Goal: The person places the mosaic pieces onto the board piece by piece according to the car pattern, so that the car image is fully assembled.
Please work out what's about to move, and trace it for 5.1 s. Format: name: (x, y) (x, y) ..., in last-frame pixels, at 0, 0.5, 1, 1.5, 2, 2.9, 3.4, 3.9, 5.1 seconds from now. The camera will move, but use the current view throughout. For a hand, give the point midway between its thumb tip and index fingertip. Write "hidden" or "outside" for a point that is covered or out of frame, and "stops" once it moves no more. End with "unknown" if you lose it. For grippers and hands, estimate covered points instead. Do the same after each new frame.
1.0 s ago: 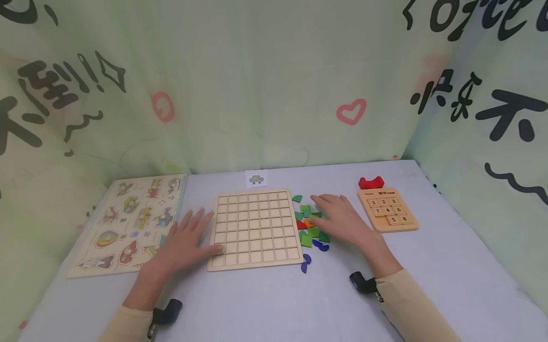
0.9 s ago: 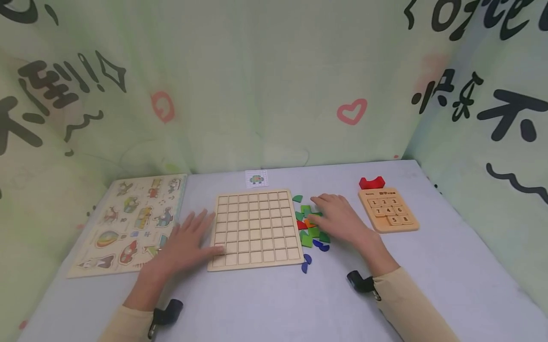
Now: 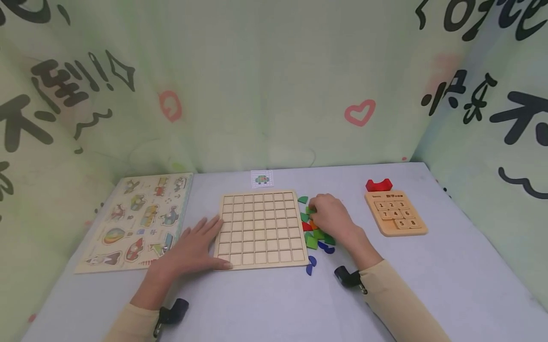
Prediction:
dark green quarter-circle tile: (310, 211) (304, 205) (273, 202) (253, 210) (248, 216) stops
light green square tile: (310, 210) (310, 210) (310, 210) (310, 210) (310, 210) (310, 210) hidden hidden (299, 200)
right hand: (315, 212) (307, 207) (280, 200) (261, 205) (256, 212) (261, 216) (273, 207) (310, 202) (306, 198)

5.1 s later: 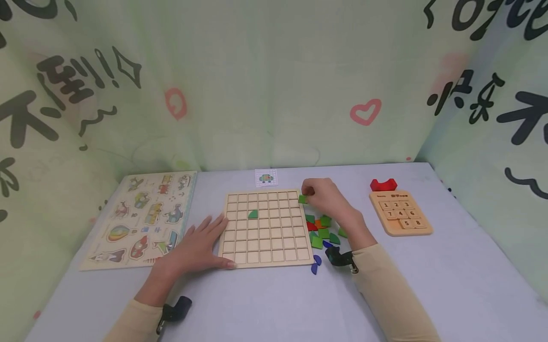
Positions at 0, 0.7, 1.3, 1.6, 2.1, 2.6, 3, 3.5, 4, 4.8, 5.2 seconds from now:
light green square tile: (303, 199) (268, 205) (262, 213) stops
dark green quarter-circle tile: (308, 199) (308, 199) (308, 199) (308, 199) (308, 199) (306, 198) (305, 197) (308, 199) (309, 202) (282, 205) (274, 209)
right hand: (310, 197) (277, 202) (272, 209) (274, 210) (275, 216) (287, 207) (307, 197) (317, 197) (318, 199) (291, 204) (282, 208)

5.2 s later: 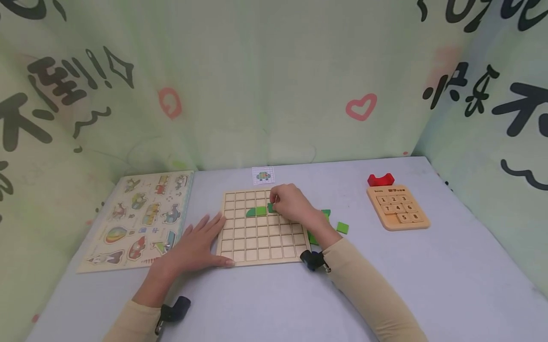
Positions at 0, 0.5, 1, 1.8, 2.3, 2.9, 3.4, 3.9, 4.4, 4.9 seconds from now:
dark green quarter-circle tile: (308, 216) (308, 216) (308, 216) (308, 216) (307, 215) (306, 215) (299, 213) (277, 213) (254, 214) (240, 221)
right hand: (280, 205) (282, 209) (286, 206) (319, 207) (314, 212) (315, 213) (304, 210) (286, 210) (262, 211) (249, 217)

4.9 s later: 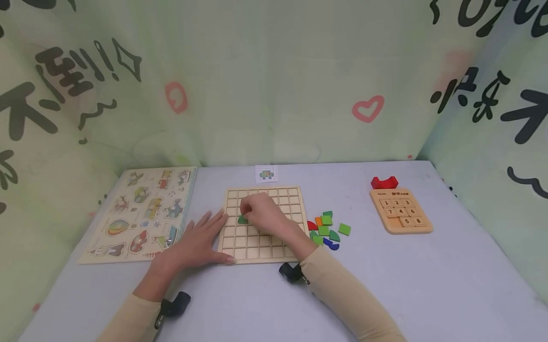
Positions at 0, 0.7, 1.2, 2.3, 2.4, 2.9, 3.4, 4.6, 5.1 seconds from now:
light green square tile: (327, 219) (327, 219) (327, 219) (327, 219) (326, 219) (325, 222) (314, 216) (254, 216) (252, 220)
right hand: (252, 216) (253, 219) (261, 223) (327, 217) (328, 217) (331, 218) (319, 211) (263, 211) (262, 216)

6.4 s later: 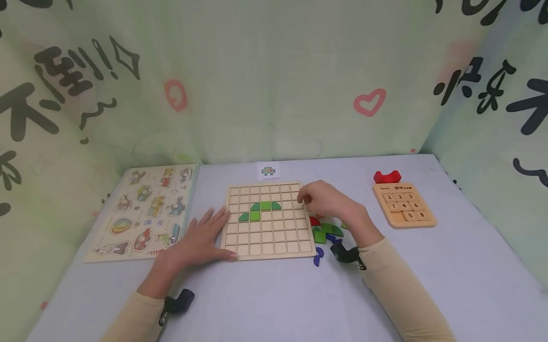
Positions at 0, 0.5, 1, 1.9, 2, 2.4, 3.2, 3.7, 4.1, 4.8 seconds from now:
orange square tile: (320, 213) (320, 212) (315, 206) (274, 208) (271, 209) (265, 215) stops
right hand: (308, 205) (324, 211) (322, 204) (283, 205) (281, 206) (274, 211) (275, 212) (276, 218) (297, 210) (318, 218)

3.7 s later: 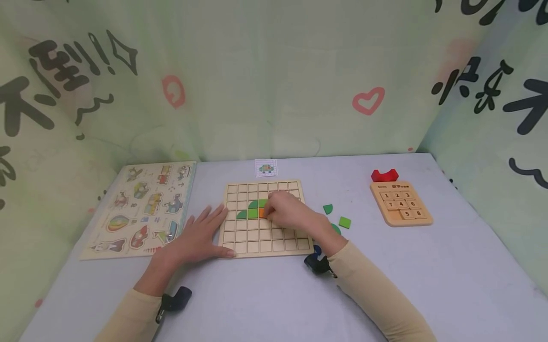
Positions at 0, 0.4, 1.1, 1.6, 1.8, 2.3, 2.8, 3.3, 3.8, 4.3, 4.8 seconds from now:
red quarter-circle tile: (312, 220) (312, 220) (311, 219) (309, 213) (309, 209) (288, 206) (276, 207) (274, 213) stops
right hand: (274, 216) (295, 208) (316, 216) (316, 212) (316, 208) (297, 202) (285, 205) (284, 213) (289, 208) (315, 204) (334, 206)

